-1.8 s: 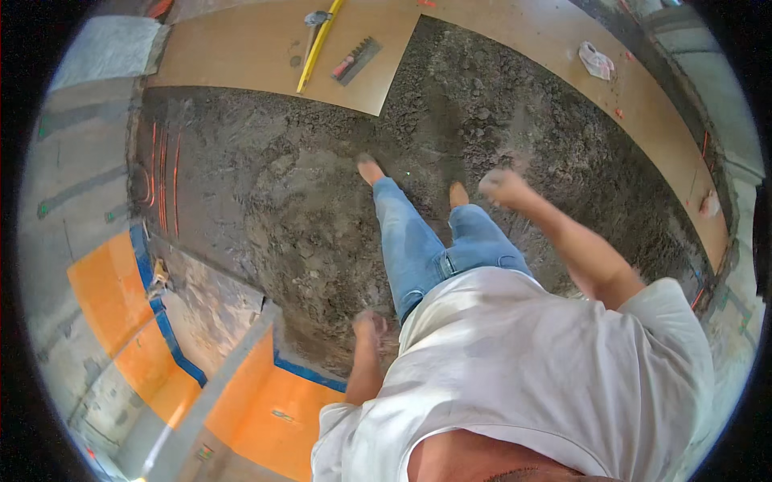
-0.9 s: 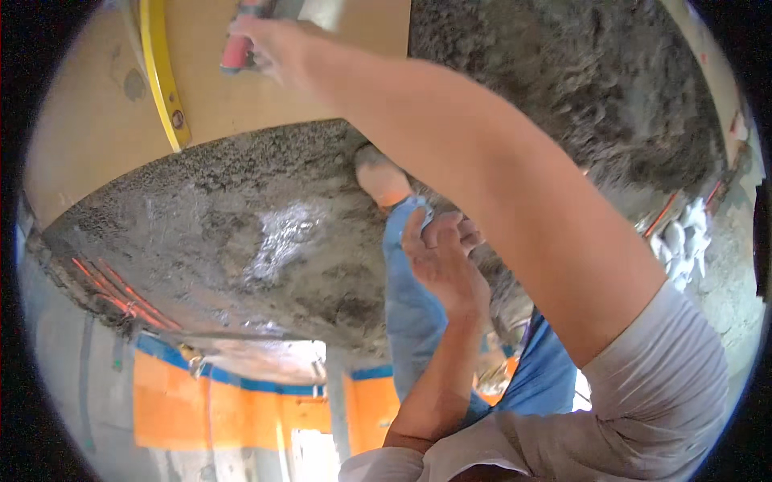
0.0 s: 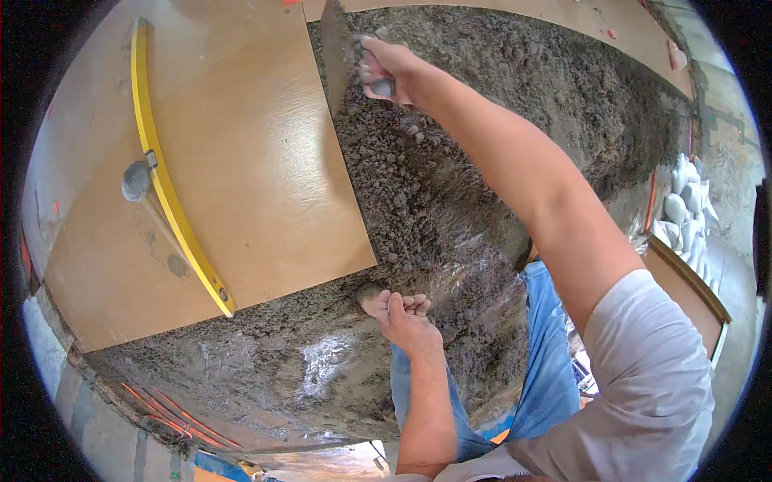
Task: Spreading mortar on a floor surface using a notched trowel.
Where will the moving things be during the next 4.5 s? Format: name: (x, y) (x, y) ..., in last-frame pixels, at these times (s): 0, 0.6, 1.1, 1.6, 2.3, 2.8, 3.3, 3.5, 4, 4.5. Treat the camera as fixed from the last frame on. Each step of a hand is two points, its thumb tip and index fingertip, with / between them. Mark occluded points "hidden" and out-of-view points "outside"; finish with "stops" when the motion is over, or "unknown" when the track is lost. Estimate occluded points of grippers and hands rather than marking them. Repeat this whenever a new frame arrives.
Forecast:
notched trowel with red handle: (347, 60) (357, 154) (410, 298) (412, 218) (485, 165) (507, 151) (530, 137) (505, 139) (488, 131) (552, 171)
left hand: (395, 297)/(387, 292) (387, 309)/(379, 304) (379, 330)/(363, 325) (400, 320)/(383, 312) (420, 311)/(393, 306) (432, 307)/(416, 295) (424, 298)/(416, 287) (439, 292)/(422, 283) (450, 298)/(426, 288) (461, 291)/(440, 280)
right hand: (360, 37)/(363, 56) (374, 144)/(375, 166) (428, 288)/(434, 309) (432, 210)/(438, 237) (484, 200)/(480, 195) (454, 128)/(455, 126) (524, 161)/(522, 157) (508, 168)/(501, 162) (497, 168)/(484, 160) (541, 190)/(535, 176)

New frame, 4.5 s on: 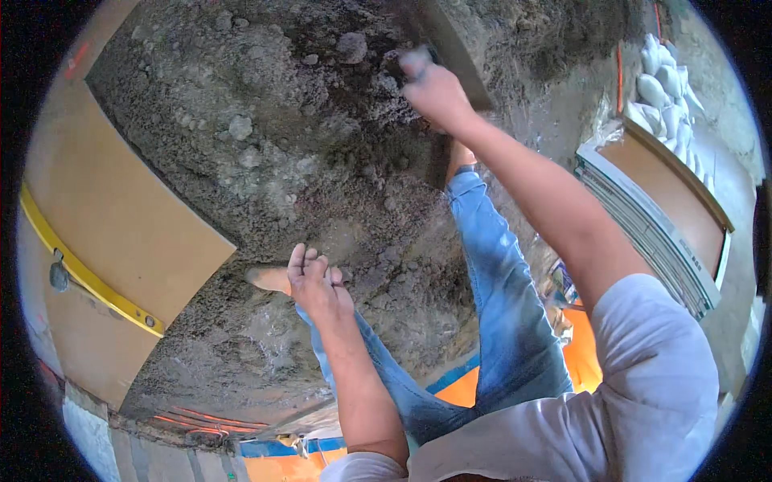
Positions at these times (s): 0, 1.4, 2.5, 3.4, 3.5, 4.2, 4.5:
notched trowel with red handle: (444, 54) (491, 70) (424, 104) (388, 188) (384, 189) (373, 154) (344, 175)
left hand: (319, 257)/(297, 247) (315, 252)/(307, 241) (326, 251)/(309, 238) (329, 254)/(311, 240) (321, 260)/(304, 248) (306, 266)/(296, 252) (308, 267)/(298, 254)
right hand: (412, 85)/(399, 68) (475, 108)/(470, 100) (440, 143)/(430, 135) (376, 221)/(375, 213) (375, 231)/(375, 219) (388, 199)/(385, 187) (359, 211)/(362, 201)

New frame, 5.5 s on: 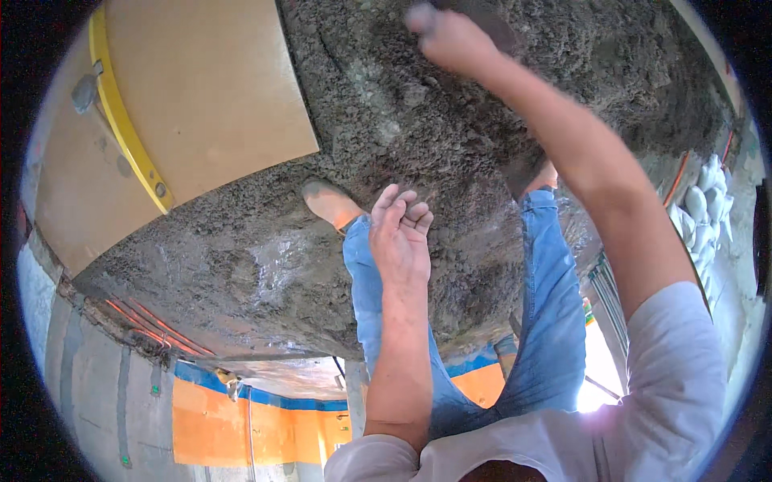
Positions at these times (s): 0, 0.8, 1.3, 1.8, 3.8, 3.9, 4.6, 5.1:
notched trowel with red handle: (449, 17) (441, 165) (437, 144) (377, 101) (410, 164) (411, 163) (442, 202) (442, 202)
left hand: (398, 203)/(392, 187) (390, 209)/(386, 195) (390, 203)/(384, 188) (372, 205)/(369, 190) (373, 208)/(374, 196) (373, 208)/(374, 196) (389, 214)/(389, 201) (394, 207)/(392, 195)
right hand: (430, 38)/(414, 24) (434, 184)/(442, 184) (440, 160)/(444, 160) (382, 97)/(386, 100) (417, 180)/(421, 177) (418, 182)/(422, 179) (442, 223)/(449, 217) (436, 222)/(443, 217)

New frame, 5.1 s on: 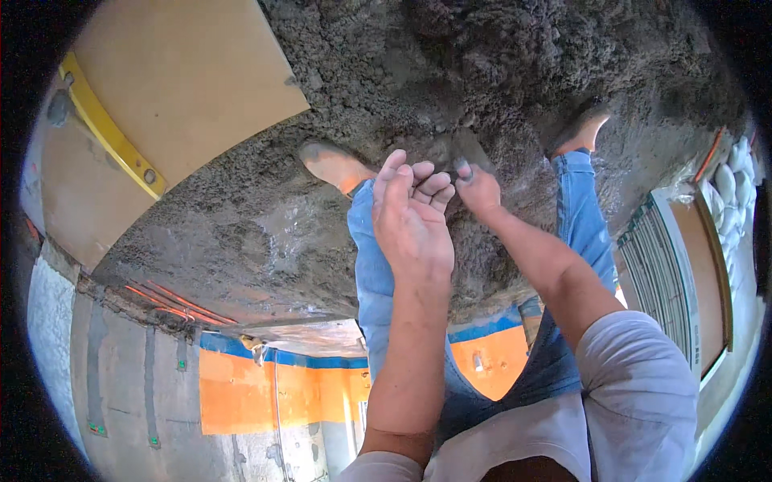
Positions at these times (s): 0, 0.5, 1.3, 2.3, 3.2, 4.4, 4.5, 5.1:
notched trowel with red handle: (467, 157) (420, 98) (368, 49) (577, 78) (559, 7) hidden hidden outside
left hand: (403, 170)/(401, 153) (397, 168)/(395, 150) (368, 180)/(368, 164) (364, 179)/(360, 162) (405, 175)/(387, 155) (392, 173)/(371, 152) (389, 175)/(369, 153) (369, 174)/(352, 149)
right hand: (461, 179)/(469, 174) (425, 111)/(430, 107) (363, 68)/(371, 72) (564, 107)/(566, 102) (559, 34)/(564, 33) unknown

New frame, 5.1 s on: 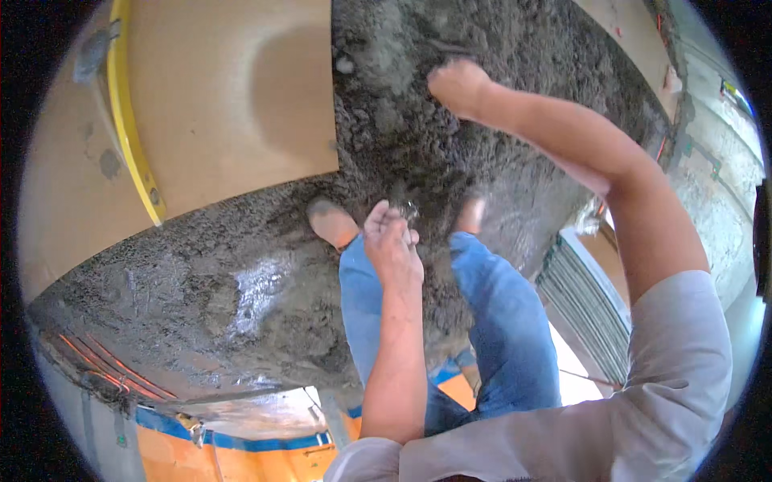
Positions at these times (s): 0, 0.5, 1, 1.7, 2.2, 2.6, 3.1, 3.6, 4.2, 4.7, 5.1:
notched trowel with red handle: (449, 58) (468, 57) outside outside (521, 33) (541, 22) (537, 0) outside outside (554, 5) outside
left hand: (403, 216)/(385, 200) (349, 175)/(328, 164) (254, 47)/(230, 32) (248, 42)/(223, 32) (254, 42)/(231, 32) (241, 46)/(216, 36) (244, 46)/(220, 37) (247, 47)/(223, 35) unknown
right hand: (452, 93)/(452, 92) (466, 104)/(459, 99) outside/(499, 6) outside/(497, 2) (511, 26)/(526, 53) (549, 32)/(556, 45) (549, 35)/(545, 28) outside outside (580, 21)/(584, 24) outside

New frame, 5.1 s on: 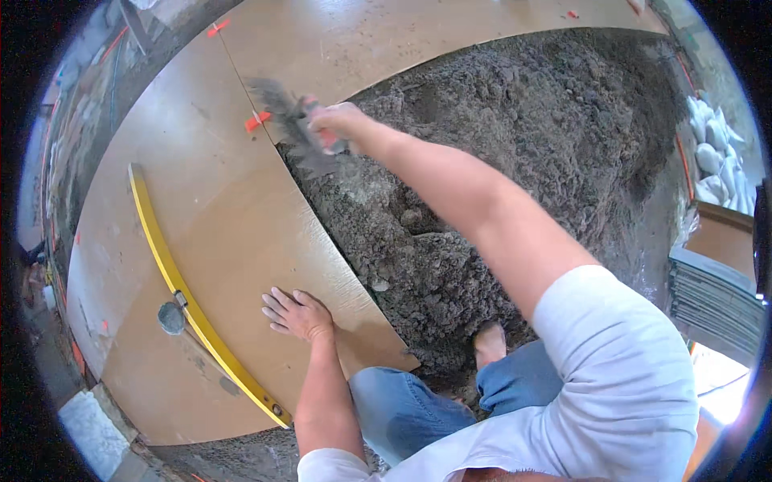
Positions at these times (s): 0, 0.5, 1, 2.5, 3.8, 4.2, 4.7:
notched trowel with red handle: (299, 127) (459, 64) (505, 65) (383, 232) (391, 206) (363, 190) (470, 150)
right hand: (317, 127)/(321, 129) (470, 55)/(473, 56) (517, 54)/(507, 57) (394, 215)/(397, 218) (411, 207)/(412, 211) (381, 179)/(384, 182) (480, 190)/(492, 198)

